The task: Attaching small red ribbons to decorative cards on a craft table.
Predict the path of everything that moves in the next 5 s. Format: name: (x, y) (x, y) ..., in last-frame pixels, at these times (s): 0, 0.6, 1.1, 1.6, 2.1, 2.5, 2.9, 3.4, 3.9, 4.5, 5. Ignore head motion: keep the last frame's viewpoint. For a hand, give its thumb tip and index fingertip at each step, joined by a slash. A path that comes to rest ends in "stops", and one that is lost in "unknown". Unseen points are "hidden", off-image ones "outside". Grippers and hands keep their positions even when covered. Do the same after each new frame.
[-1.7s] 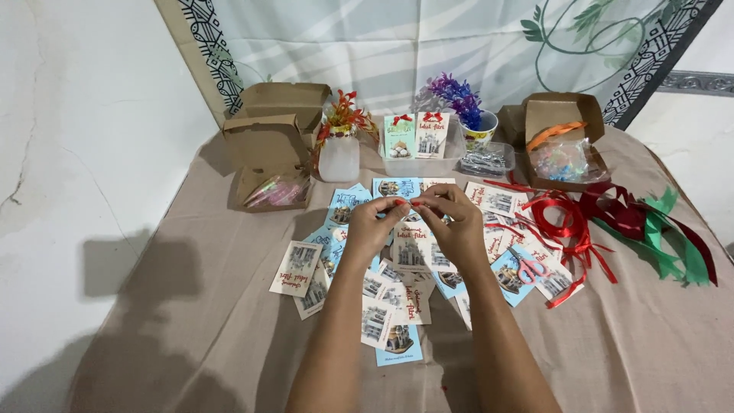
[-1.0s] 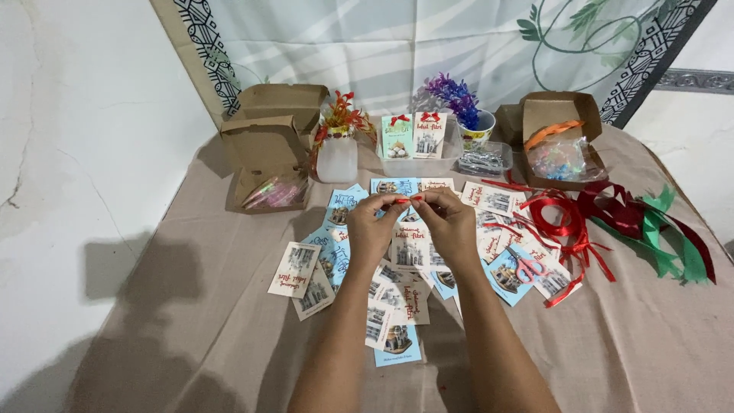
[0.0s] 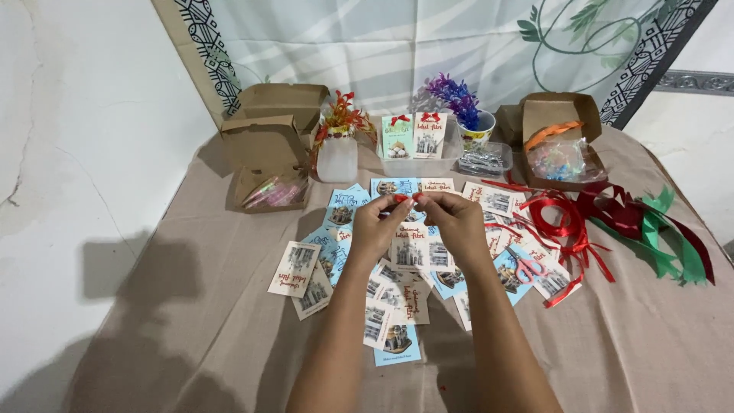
right hand: (419, 198)/(416, 195) (420, 208)/(420, 200) (419, 212)/(418, 207) (423, 205)/(420, 200) (418, 205)/(417, 199) (423, 205)/(423, 195) (412, 218)/(417, 191) (418, 207)/(418, 205) (420, 209)/(421, 207) (433, 195)/(425, 191) (422, 210)/(420, 205)

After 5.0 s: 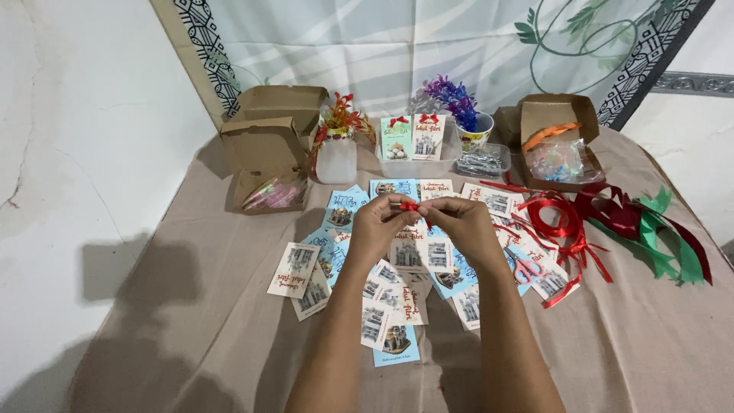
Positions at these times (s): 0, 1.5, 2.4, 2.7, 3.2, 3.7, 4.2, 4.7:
right hand: (420, 211)/(419, 206) (424, 195)/(423, 196) (411, 201)/(413, 201) (440, 190)/(427, 188) (421, 207)/(420, 202) (414, 210)/(416, 209) (431, 207)/(429, 202) (421, 215)/(421, 211)

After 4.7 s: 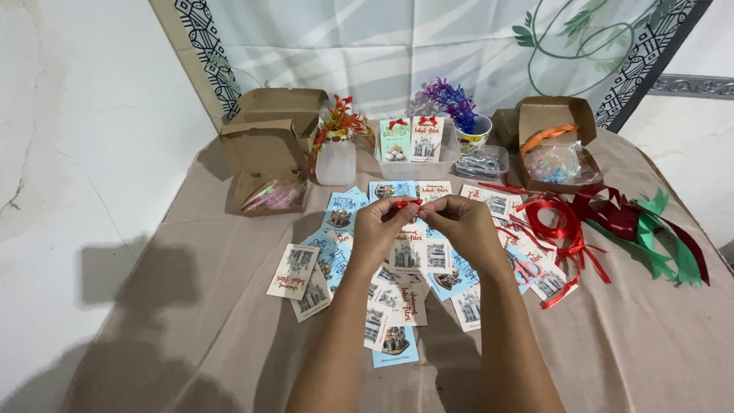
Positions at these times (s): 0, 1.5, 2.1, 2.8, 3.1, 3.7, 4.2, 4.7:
small red ribbon bow: (408, 203) (420, 208) (424, 214) (406, 216) (387, 226) (417, 237) (412, 239) (420, 245)
blue greeting card: (392, 189) (392, 189) (392, 189) (392, 189) (392, 189) (392, 189) (387, 189) (408, 204)
left hand: (418, 206)/(416, 200) (412, 206)/(415, 203) (416, 208)/(415, 208) (400, 217)/(399, 212) (380, 230)/(378, 224) (409, 237)/(412, 231) (404, 240)/(408, 233) (410, 242)/(414, 236)
right hand: (420, 215)/(420, 211) (415, 218)/(415, 211) (416, 216)/(418, 208) (423, 241)/(422, 224) (421, 236)/(422, 222) (409, 198)/(416, 193) (401, 201)/(408, 198) (433, 198)/(427, 187)

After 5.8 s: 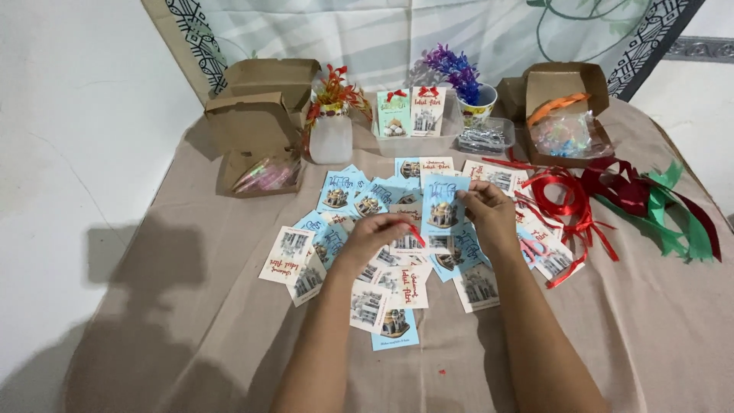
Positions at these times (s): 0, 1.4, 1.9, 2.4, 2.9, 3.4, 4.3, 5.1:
blue greeting card: (444, 205) (416, 222) (410, 218) (407, 222) (417, 226) (409, 228) (416, 234) (413, 238)
small pink scissors: (529, 247) (528, 247) (529, 244) (525, 246) (494, 207) (429, 199) (416, 204) (422, 204)
left hand: (410, 228)/(412, 218) (410, 209)/(400, 207) (399, 207)/(399, 204) (401, 199)/(402, 212) (410, 210)/(411, 214) (410, 201)/(406, 221) (407, 206)/(411, 208) (413, 204)/(415, 216)
right hand: (459, 194)/(465, 188) (518, 246)/(527, 246) (527, 253)/(529, 242) (524, 257)/(524, 240) (490, 211)/(496, 196) (423, 205)/(428, 182) (429, 211)/(419, 195) (426, 214)/(423, 191)

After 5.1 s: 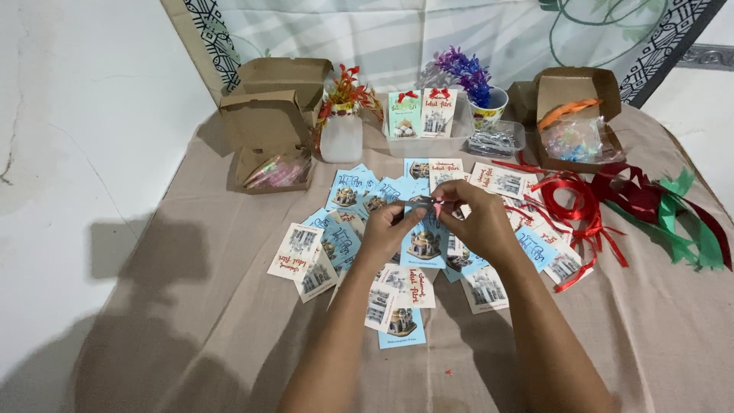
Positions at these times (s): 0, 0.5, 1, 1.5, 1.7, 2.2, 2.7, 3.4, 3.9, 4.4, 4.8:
blue greeting card: (423, 237) (421, 241) (420, 233) (421, 231) (428, 234) (436, 236) (436, 235) (419, 224) (411, 234) (396, 247) (396, 260)
small pink scissors: (434, 204) (422, 209) (443, 201) (447, 203) (447, 202) (450, 200) (449, 200) (457, 207) (441, 207) (455, 255) (441, 265)
left hand: (424, 204)/(424, 216) (414, 202)/(405, 223) (423, 209)/(423, 202) (423, 207)/(426, 200) (428, 209)/(427, 198) (419, 210)/(426, 205) (421, 217)/(426, 207) (409, 200)/(413, 194) (423, 209)/(422, 199) (416, 229)/(420, 220) (426, 245)/(429, 236)
right hand: (436, 214)/(434, 192) (430, 211)/(423, 205) (436, 211)/(438, 193) (443, 218)/(443, 196) (443, 218)/(443, 193) (450, 215)/(444, 192) (451, 214)/(442, 192) (461, 213)/(453, 195) (435, 221)/(430, 198) (458, 263)/(451, 247) (444, 273)/(436, 264)

